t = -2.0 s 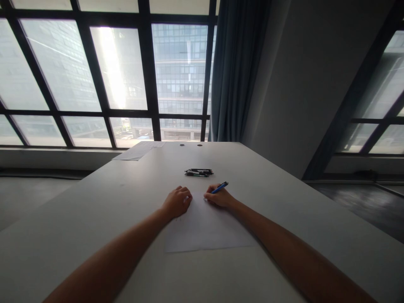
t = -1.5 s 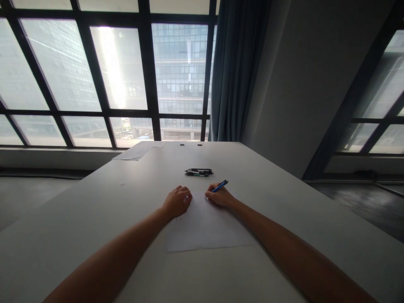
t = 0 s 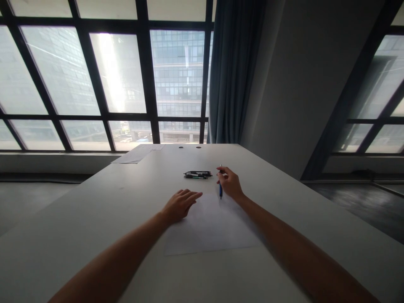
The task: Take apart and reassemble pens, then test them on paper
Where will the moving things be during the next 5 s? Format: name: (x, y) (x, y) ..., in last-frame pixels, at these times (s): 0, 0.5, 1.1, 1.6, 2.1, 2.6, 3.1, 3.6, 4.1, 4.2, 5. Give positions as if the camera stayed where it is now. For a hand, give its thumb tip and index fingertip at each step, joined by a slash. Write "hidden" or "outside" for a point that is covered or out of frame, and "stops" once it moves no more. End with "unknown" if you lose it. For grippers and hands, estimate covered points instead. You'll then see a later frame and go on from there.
blue pen: (221, 185) (243, 180) (238, 181) (245, 188) stops
black and white pen: hidden hidden hidden (198, 176) (199, 177) (203, 188) (202, 188) (198, 192) (190, 195) (190, 195) (194, 195)
left hand: (195, 202)/(203, 194) (193, 202)/(196, 202) (190, 196)/(194, 197) (188, 199)/(190, 202) (188, 198)/(190, 201) (191, 192)/(195, 184) (192, 191)/(194, 188) (196, 194)/(198, 188) (200, 197)/(199, 193) stops
right hand: (219, 173)/(216, 169) (245, 186)/(242, 179) (237, 183)/(234, 178) (206, 177)/(207, 177) (208, 176)/(208, 176) (215, 187)/(214, 191) (213, 186)/(211, 189) (206, 194)/(204, 194) (206, 194)/(203, 196) (205, 193)/(205, 201) (204, 192)/(206, 202)

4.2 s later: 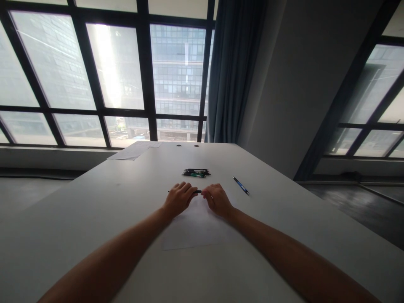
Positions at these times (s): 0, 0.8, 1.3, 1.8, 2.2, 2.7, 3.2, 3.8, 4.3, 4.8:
black and white pen: (188, 192) (191, 192) (192, 193) (191, 191) (190, 191) (190, 192) (190, 193) (183, 192) stops
left hand: (198, 194)/(196, 190) (197, 195)/(195, 191) (197, 194)/(195, 193) (196, 193)/(194, 193) (195, 192)/(193, 192) (196, 194)/(194, 193) (196, 194)/(194, 194) (189, 194)/(196, 188) (198, 196)/(192, 192) (196, 197)/(197, 195)
right hand: (203, 190)/(203, 198) (202, 189)/(203, 198) (201, 190)/(204, 199) (200, 194)/(198, 191) (201, 191)/(201, 191) (201, 192)/(201, 193) (201, 192)/(201, 193) (203, 192)/(202, 191) (205, 189)/(203, 188) (200, 194)/(199, 194)

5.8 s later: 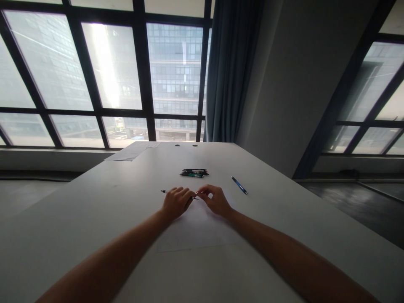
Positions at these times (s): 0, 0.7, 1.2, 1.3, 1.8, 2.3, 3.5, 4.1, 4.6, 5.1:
small silver pen tip: (197, 194) (215, 185) hidden hidden hidden hidden hidden hidden hidden hidden
right hand: (199, 193)/(197, 192) (216, 186)/(212, 182) (213, 184)/(209, 183) (202, 191)/(200, 189) (201, 195)/(199, 196) (203, 193)/(201, 194) (199, 194)/(199, 196) (200, 197)/(198, 198) (211, 188)/(211, 188) (207, 189)/(209, 190)

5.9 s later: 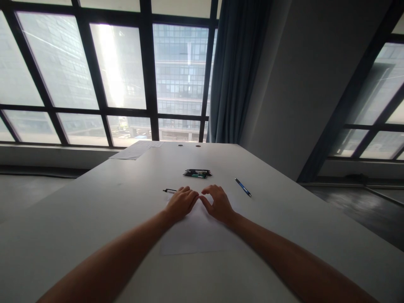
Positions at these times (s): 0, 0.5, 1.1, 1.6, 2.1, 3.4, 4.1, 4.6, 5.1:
black and white pen: (180, 192) (176, 191) (172, 191) (173, 198) (172, 197) (173, 195) (180, 189) (189, 192) (194, 190)
left hand: (199, 196)/(197, 198) (195, 193)/(195, 192) (191, 189)/(190, 191) (193, 197)/(191, 198) (193, 197)/(191, 197) (195, 200)/(192, 201) (183, 197)/(200, 180) (195, 196)/(201, 185) (192, 191)/(191, 190)
right hand: (201, 196)/(202, 196) (208, 191)/(206, 193) (209, 191)/(208, 194) (209, 193)/(208, 192) (209, 193)/(207, 193) (212, 191)/(212, 192) (204, 194)/(203, 189) (203, 193)/(202, 193) (209, 191)/(208, 190)

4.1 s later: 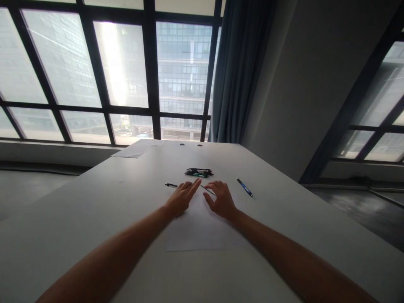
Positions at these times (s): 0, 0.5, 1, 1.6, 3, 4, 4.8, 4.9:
black and white pen: (181, 188) (191, 191) (195, 189) (183, 186) (185, 185) (189, 188) (190, 190) (191, 191)
thin ink refill: (208, 189) (208, 189) (208, 189) (208, 189) (208, 181) (206, 188) hidden hidden
left hand: (184, 196)/(201, 179) (197, 195)/(203, 184) (194, 190)/(193, 189) (183, 186)/(180, 189) (183, 185)/(185, 185) (186, 188)/(192, 188) (191, 191)/(194, 190) (191, 192)/(194, 191)
right hand: (205, 193)/(204, 189) (204, 192)/(203, 192) (211, 191)/(209, 190) (213, 187)/(212, 187) (217, 185)/(216, 188) (209, 187)/(209, 189) (214, 189)/(212, 187) (214, 190)/(212, 189)

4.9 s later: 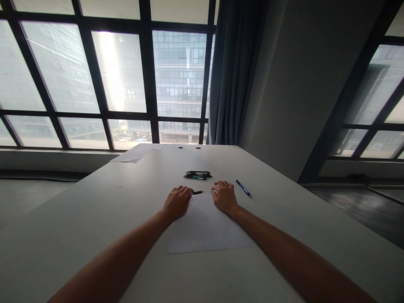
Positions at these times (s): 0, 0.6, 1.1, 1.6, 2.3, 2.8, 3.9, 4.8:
small silver pen tip: hidden hidden hidden hidden hidden (216, 189) (204, 190) (206, 191)
right hand: (213, 192)/(211, 191) (210, 187)/(209, 190) (207, 190)/(206, 192) (204, 193)/(204, 194) (208, 192)/(206, 189) (217, 189)/(215, 190) (207, 190)/(204, 190) (207, 190)/(206, 192)

